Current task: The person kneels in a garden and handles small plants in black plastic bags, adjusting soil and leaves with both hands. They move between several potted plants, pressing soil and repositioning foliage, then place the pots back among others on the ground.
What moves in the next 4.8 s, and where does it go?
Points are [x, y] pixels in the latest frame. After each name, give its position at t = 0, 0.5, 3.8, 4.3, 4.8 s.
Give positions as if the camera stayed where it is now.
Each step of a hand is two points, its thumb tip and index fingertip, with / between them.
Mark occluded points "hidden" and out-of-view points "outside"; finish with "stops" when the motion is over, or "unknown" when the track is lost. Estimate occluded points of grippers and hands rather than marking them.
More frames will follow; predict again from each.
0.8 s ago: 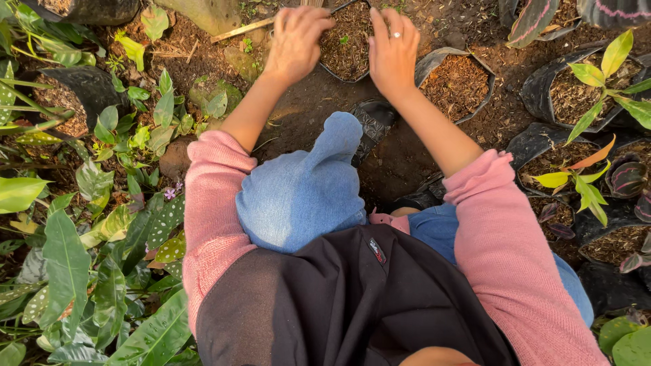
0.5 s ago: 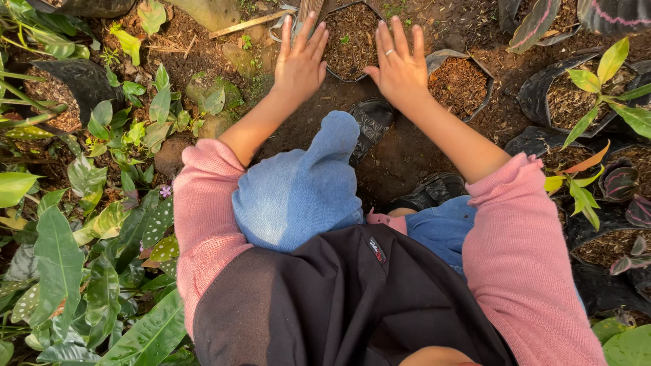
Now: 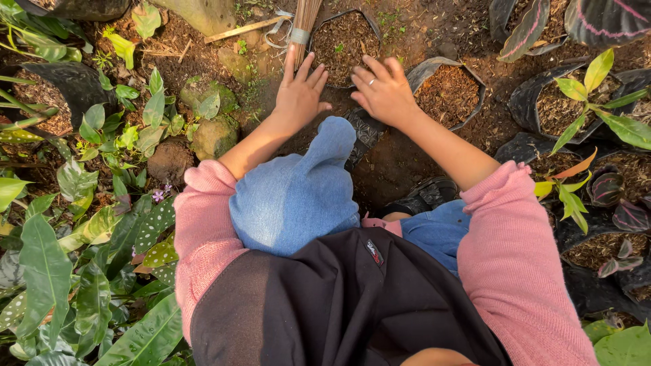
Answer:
left hand: [332, 105]/[327, 70] [325, 42]/[341, 11] unknown
right hand: [355, 95]/[354, 72] [358, 51]/[356, 27] unknown

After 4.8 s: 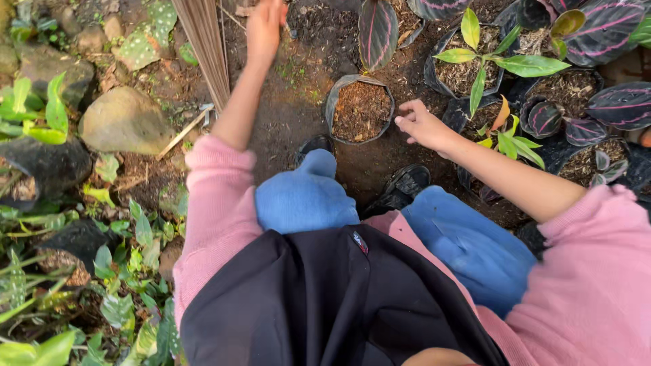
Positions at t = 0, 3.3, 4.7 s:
black plastic bag of reddish-brown soil: [360, 110] outside outside
left hand: outside/[279, 11] outside [137, 44]/[88, 1]
right hand: [397, 120]/[402, 108] outside outside

